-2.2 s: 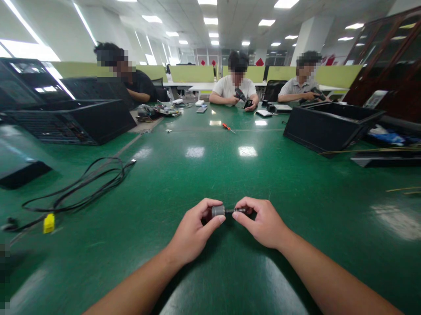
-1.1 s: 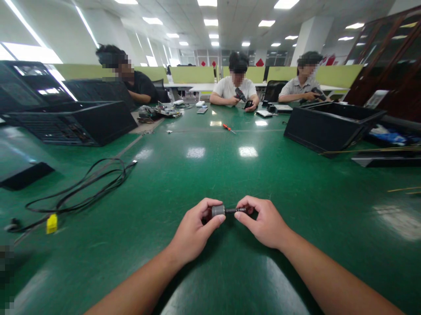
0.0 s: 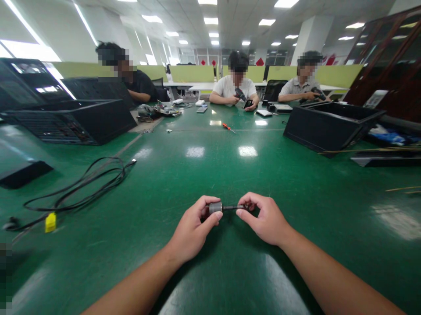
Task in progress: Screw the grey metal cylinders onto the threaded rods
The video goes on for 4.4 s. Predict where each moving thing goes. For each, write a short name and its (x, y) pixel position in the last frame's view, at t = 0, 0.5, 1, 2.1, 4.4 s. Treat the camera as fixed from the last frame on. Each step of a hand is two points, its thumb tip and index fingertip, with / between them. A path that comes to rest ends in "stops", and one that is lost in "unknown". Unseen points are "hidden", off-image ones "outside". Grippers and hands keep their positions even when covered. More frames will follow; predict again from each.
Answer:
threaded metal rod piece: (241, 207) (244, 207) (244, 206) (246, 206) (233, 228)
left hand: (222, 213)/(221, 204) (221, 212)/(221, 204) (221, 212)/(221, 203) (220, 212)/(220, 202) (190, 276)/(194, 236)
right hand: (239, 211)/(239, 211) (241, 212)/(242, 212) (242, 211)/(242, 211) (242, 210)/(243, 210) (232, 232)/(228, 228)

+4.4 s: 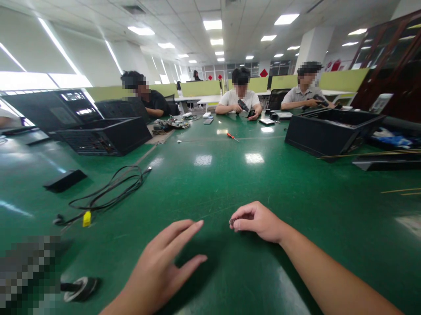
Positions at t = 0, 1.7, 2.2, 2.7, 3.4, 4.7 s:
grey metal cylinder with shaft: (80, 289) hidden (208, 225) (216, 222) stops
threaded metal rod piece: hidden hidden (219, 223) (233, 219) (236, 223) (235, 221)
right hand: (231, 227)/(229, 225) (231, 228)/(225, 225) (234, 227)/(228, 208) (232, 230)/(226, 218) (230, 227)/(227, 226) (232, 226)/(229, 224)

